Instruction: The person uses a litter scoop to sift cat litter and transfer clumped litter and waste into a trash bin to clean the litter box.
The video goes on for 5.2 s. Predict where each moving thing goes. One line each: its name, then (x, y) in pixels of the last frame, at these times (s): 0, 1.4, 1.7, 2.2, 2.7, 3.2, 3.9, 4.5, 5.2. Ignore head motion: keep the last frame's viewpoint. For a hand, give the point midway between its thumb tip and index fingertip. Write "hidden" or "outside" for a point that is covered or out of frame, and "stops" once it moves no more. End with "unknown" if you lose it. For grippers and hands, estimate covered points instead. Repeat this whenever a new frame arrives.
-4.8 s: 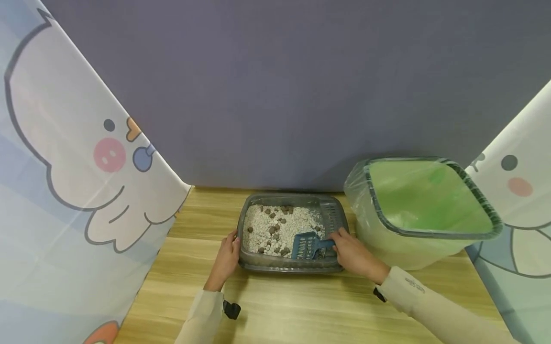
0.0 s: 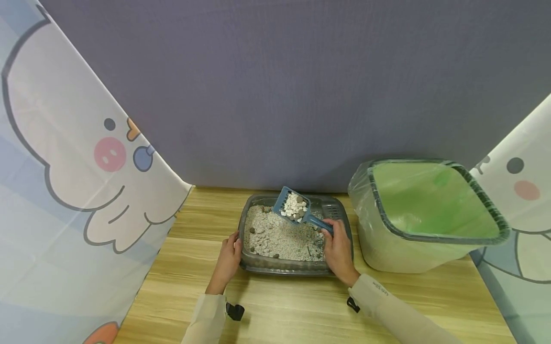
blue slotted litter scoop: (300, 210) (296, 214) (298, 211) (297, 201) (371, 170) (438, 183) (446, 181) (408, 167) (311, 243)
right hand: (324, 228) (324, 231) (326, 229) (331, 218) (419, 190) (496, 195) (513, 197) (458, 198) (328, 245)

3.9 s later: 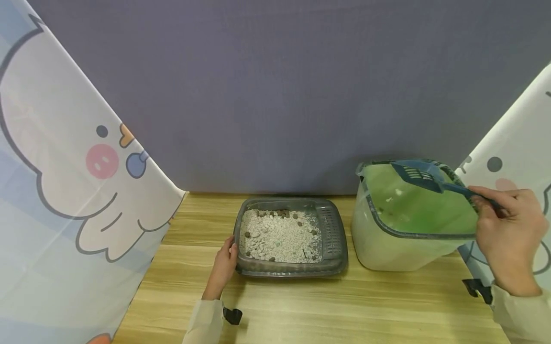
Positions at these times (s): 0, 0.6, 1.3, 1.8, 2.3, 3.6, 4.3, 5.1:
blue slotted litter scoop: (432, 180) (396, 167) (306, 244) (289, 250) (274, 248) (287, 216) (294, 200) (407, 166)
right hand: (494, 192) (443, 195) (323, 245) (307, 252) (288, 254) (315, 228) (326, 217) (452, 197)

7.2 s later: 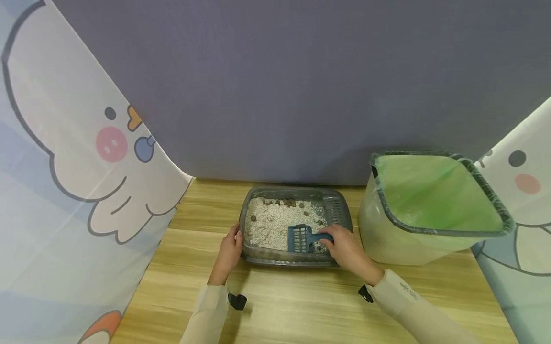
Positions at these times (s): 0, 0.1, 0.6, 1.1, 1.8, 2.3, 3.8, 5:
blue slotted litter scoop: (306, 239) (300, 241) (281, 241) (276, 238) (289, 211) (296, 200) (307, 201) (327, 178)
right hand: (320, 241) (315, 244) (294, 249) (290, 246) (314, 224) (325, 220) (334, 213) (366, 196)

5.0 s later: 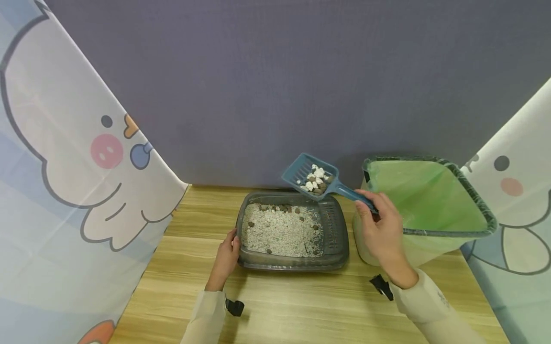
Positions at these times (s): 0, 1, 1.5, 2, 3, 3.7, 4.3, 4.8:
blue slotted litter scoop: (322, 182) (455, 178) (447, 174) (355, 188) (280, 230) (269, 227) (283, 214) (288, 205)
right hand: (360, 198) (509, 204) (503, 199) (394, 212) (297, 234) (284, 237) (308, 232) (316, 222)

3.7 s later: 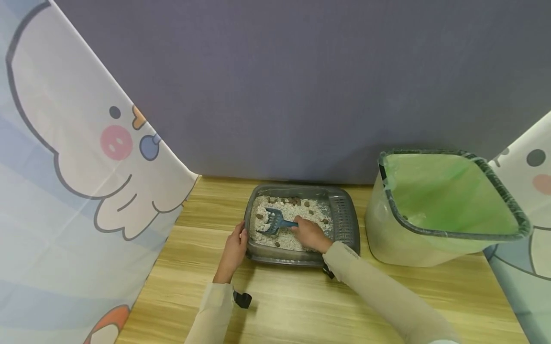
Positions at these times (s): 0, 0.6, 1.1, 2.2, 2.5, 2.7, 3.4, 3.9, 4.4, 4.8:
blue slotted litter scoop: (277, 222) (291, 209) (296, 200) (307, 196) (301, 198) (301, 196) (380, 163) (465, 176) (472, 179) (461, 180)
right hand: (292, 232) (317, 228) (325, 218) (335, 211) (334, 211) (336, 209) (430, 188) (522, 206) (542, 209) (536, 208)

